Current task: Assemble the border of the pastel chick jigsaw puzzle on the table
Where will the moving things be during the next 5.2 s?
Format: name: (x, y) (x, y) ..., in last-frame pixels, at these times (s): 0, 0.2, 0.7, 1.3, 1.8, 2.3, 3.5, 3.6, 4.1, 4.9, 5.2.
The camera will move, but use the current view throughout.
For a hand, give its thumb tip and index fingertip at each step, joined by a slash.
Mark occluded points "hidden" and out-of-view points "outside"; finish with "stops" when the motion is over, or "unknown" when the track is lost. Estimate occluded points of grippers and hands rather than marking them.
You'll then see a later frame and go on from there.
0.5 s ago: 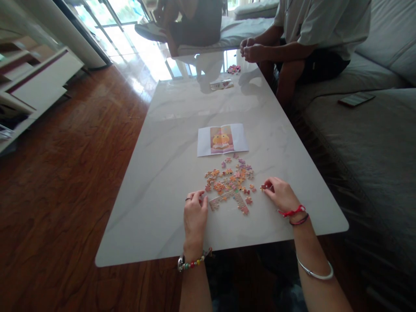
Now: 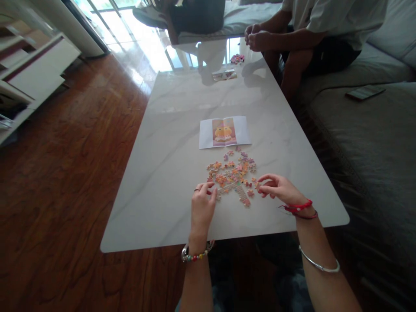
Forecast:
pink and orange jigsaw edge piece: (258, 186) (245, 198) (248, 195) (249, 195) (218, 201) (218, 204) stops
left hand: (217, 189)/(217, 186) (238, 199)/(239, 194) (218, 199)/(219, 197) (212, 196)/(212, 194) (210, 206)/(213, 198) (209, 202)/(215, 197) (215, 202)/(217, 199) (215, 202)/(217, 199) (214, 203)/(217, 198) (216, 204)/(218, 198) (213, 202)/(216, 196)
right hand: (259, 189)/(258, 186) (249, 199)/(250, 195) (249, 196)/(251, 197) (249, 198)/(251, 198) (219, 207)/(220, 210) (219, 207)/(221, 210) (221, 208)/(219, 205) (221, 209)/(219, 207) (223, 214)/(220, 208) (241, 193)/(238, 187) (249, 185)/(247, 184)

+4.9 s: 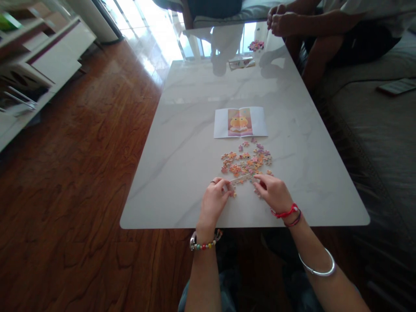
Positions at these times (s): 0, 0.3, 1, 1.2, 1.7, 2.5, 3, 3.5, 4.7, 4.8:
pink jigsaw piece: hidden hidden hidden hidden hidden (268, 162) (257, 166) (238, 187) (279, 172) (279, 173)
left hand: (230, 193)/(232, 187) (227, 190)/(231, 185) (224, 188)/(228, 184) (223, 185)/(226, 182) (219, 176)/(220, 171) (224, 172)/(225, 170) (230, 173)/(230, 167) (237, 191)/(238, 182) (225, 175)/(227, 171) (228, 172)/(229, 168)
right hand: (256, 184)/(252, 178) (266, 177)/(263, 175) (265, 177)/(263, 176) (268, 176)/(265, 176) (269, 172)/(267, 171) (269, 164)/(267, 165) (257, 167)/(255, 166) (242, 189)/(239, 186) (284, 171)/(282, 171) (283, 169)/(281, 168)

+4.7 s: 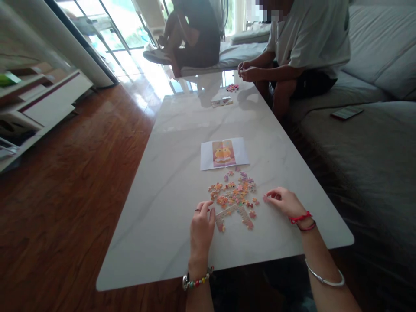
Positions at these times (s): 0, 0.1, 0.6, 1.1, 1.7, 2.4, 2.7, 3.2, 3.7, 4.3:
left hand: (213, 210)/(215, 205) (215, 206)/(217, 202) (210, 198)/(210, 190) (213, 192)/(213, 184) (214, 189)/(214, 182) (241, 195)/(244, 189) (245, 196)/(249, 193) (246, 194)/(248, 195) (244, 195)/(246, 196) (244, 196)/(245, 197)
right hand: (268, 198)/(267, 197) (268, 196)/(266, 195) (261, 186)/(258, 182) (257, 180)/(254, 177) (244, 186)/(240, 186) (250, 186)/(243, 185) (249, 187)/(246, 187) (249, 190)/(245, 188) (249, 193)/(244, 185) (250, 193)/(249, 193)

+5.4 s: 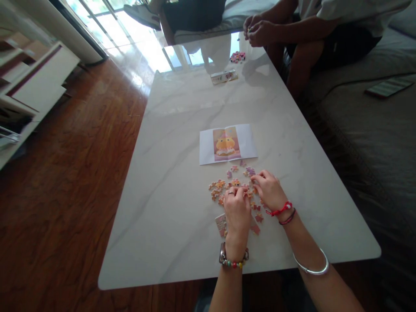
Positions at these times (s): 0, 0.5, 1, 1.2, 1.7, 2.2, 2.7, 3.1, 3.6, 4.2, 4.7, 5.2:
pastel jigsaw edge piece: hidden hidden hidden hidden (224, 232) (223, 233) (223, 234) (204, 237) (222, 240) (223, 239) (222, 237) (225, 235)
left hand: (245, 195)/(249, 191) (241, 190)/(242, 185) (253, 185)/(252, 183) (251, 184)/(251, 183) (220, 231)/(225, 225) (219, 227)/(220, 227) (220, 227)/(220, 228) (215, 235)/(216, 235) (223, 241)/(219, 238) (221, 240)/(218, 238) (220, 239)/(222, 239) (220, 230)/(219, 230)
right hand: (256, 183)/(250, 180) (271, 192)/(268, 188) (268, 188)/(265, 185) (267, 183)/(264, 181) (231, 240)/(227, 232) (227, 237)/(231, 236) (226, 237)/(226, 239) (256, 221)/(255, 218) (236, 239)/(232, 226) (229, 239)/(226, 237) (224, 240)/(228, 238) (230, 236)/(232, 235)

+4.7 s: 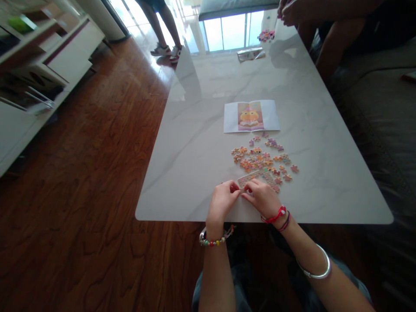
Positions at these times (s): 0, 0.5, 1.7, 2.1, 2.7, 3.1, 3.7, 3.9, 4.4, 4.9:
dusty pink jigsaw piece: hidden hidden hidden (287, 178) (287, 179) (288, 176) (250, 197) (248, 196) (249, 196) (270, 183)
right hand: (243, 193)/(246, 193) (248, 191)/(249, 192) (259, 184)/(256, 184) (295, 174)/(292, 170) (289, 179)/(289, 179) (288, 178)/(292, 180) (250, 196)/(250, 195) (248, 197)/(248, 196) (253, 196)/(248, 196) (271, 180)/(269, 175)

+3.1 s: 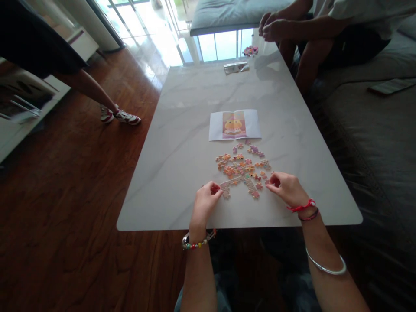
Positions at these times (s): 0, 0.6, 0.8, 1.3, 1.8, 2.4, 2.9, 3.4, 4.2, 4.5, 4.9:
dusty pink jigsaw piece: (267, 182) (230, 203) (229, 203) (230, 203) (249, 189) (257, 188) (247, 196) (237, 197) (230, 199) (231, 198) (233, 196)
left hand: (222, 191)/(221, 192) (220, 192)/(221, 193) (220, 192)/(220, 193) (220, 192)/(220, 193) (220, 192)/(221, 193) (229, 188)/(229, 189) (223, 190)/(224, 190) (218, 192)/(220, 191) stops
right hand: (268, 184)/(271, 185) (230, 203)/(230, 202) (228, 204)/(229, 203) (233, 202)/(229, 203) (250, 186)/(249, 181) (260, 188)/(256, 181) (250, 195)/(244, 189) (240, 200)/(235, 197) (232, 200)/(232, 200) (233, 198)/(234, 200) (234, 197)/(236, 199)

